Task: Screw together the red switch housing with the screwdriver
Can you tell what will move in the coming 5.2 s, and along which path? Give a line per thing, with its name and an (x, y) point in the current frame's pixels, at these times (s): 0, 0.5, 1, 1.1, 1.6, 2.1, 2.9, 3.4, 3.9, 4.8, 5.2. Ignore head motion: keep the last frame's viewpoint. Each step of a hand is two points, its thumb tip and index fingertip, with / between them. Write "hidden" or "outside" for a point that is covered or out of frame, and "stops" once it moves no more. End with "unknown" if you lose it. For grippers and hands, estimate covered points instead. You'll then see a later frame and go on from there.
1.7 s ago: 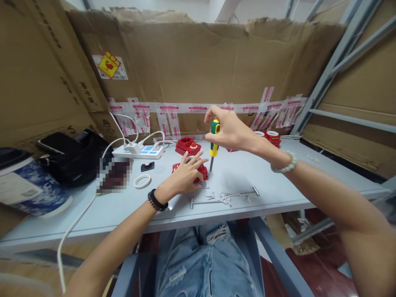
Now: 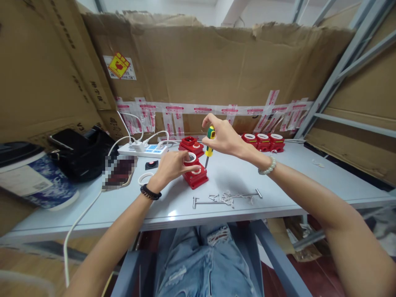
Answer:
left hand: (199, 166)/(188, 161) (197, 178)/(199, 153) stops
right hand: (208, 139)/(204, 129) (208, 140)/(204, 130) (203, 137)/(203, 129) (202, 136)/(204, 132) (202, 140)/(204, 138) (198, 143)/(197, 135) (199, 139)/(201, 137) (199, 142)/(198, 140) (199, 144)/(200, 138) (205, 142)/(202, 132) (204, 141)/(202, 136)

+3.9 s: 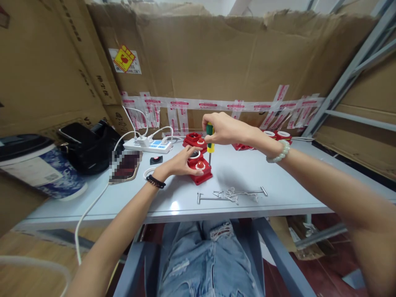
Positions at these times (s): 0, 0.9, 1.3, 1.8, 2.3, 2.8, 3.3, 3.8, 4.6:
green and yellow screwdriver: (210, 146) (214, 147) (213, 148) (212, 144) (219, 148) (223, 144) (215, 147) (218, 148) (214, 150)
left hand: (202, 173)/(203, 151) (201, 173)/(203, 151) (202, 173)/(203, 151) (202, 173)/(204, 151) (216, 178)/(210, 175) (195, 175)/(204, 153) (205, 171)/(202, 153) stops
right hand: (205, 139)/(206, 134) (211, 138)/(208, 127) (210, 137)/(209, 131) (210, 137)/(206, 126) (216, 137)/(212, 127) (219, 130)/(217, 121) (214, 135)/(211, 128) (217, 136)/(215, 129) (209, 148)/(204, 137)

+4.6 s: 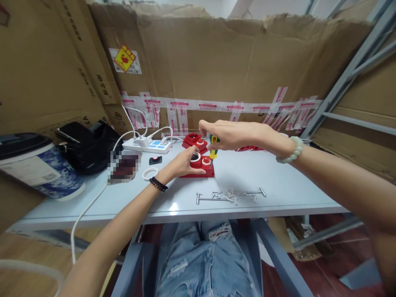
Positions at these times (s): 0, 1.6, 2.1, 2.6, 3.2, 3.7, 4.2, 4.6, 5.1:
right hand: (209, 148)/(205, 138) (210, 137)/(218, 138) (211, 136)/(212, 133) (213, 139)/(206, 134) (210, 139)/(211, 133) (215, 145)/(208, 133) (213, 138)/(210, 133) (214, 142)/(210, 133) (208, 144)/(210, 134)

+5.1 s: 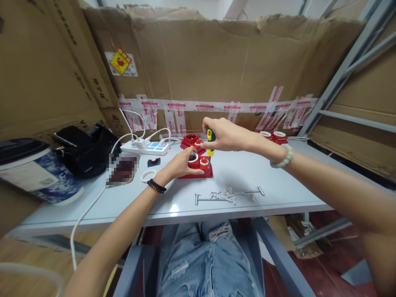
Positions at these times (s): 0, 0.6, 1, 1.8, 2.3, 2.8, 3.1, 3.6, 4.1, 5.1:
green and yellow screwdriver: (210, 149) (212, 144) (215, 151) (227, 142) (232, 162) (232, 161) (234, 159) (217, 150) (218, 152) (223, 147)
red switch housing cover: (199, 164) (199, 164) (200, 168) (197, 165) (201, 147) (205, 143) (209, 138) (198, 135) (198, 137) (201, 137)
white plastic ring: (192, 158) (192, 157) (192, 157) (191, 156) (190, 146) (194, 143) (196, 135) (190, 136) stops
left hand: (203, 172)/(199, 155) (203, 172)/(199, 155) (211, 179)/(208, 168) (196, 163)/(196, 153) (196, 153)/(192, 139) (201, 147)/(194, 138) (203, 137)/(195, 131) (182, 126)/(188, 132) (185, 131)/(188, 134) (200, 145)/(190, 132)
right hand: (205, 145)/(206, 134) (211, 135)/(207, 130) (214, 141)/(209, 134) (227, 125)/(228, 117) (208, 136)/(210, 149) (211, 133)/(215, 141) (215, 129)/(216, 138) (206, 146)/(208, 148) (206, 147)/(209, 149) (208, 142)/(217, 146)

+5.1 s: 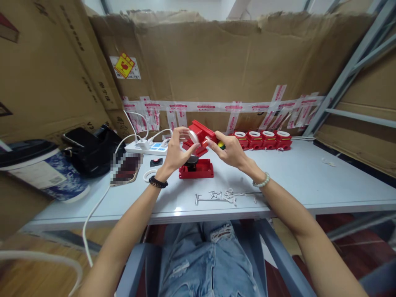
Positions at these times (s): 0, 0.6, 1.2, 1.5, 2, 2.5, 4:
white plastic ring: (192, 138) (191, 138) (192, 139) (191, 141) (155, 157) hidden hidden
black switch cap: (192, 159) (192, 159) (192, 159) (192, 159) (192, 159) (192, 159) (167, 162)
left hand: (199, 145)/(189, 132) (200, 147)/(189, 130) (198, 144)/(188, 133) (193, 136)/(189, 137) (163, 160)/(159, 156) (186, 161)/(187, 149) (176, 166)/(173, 165)

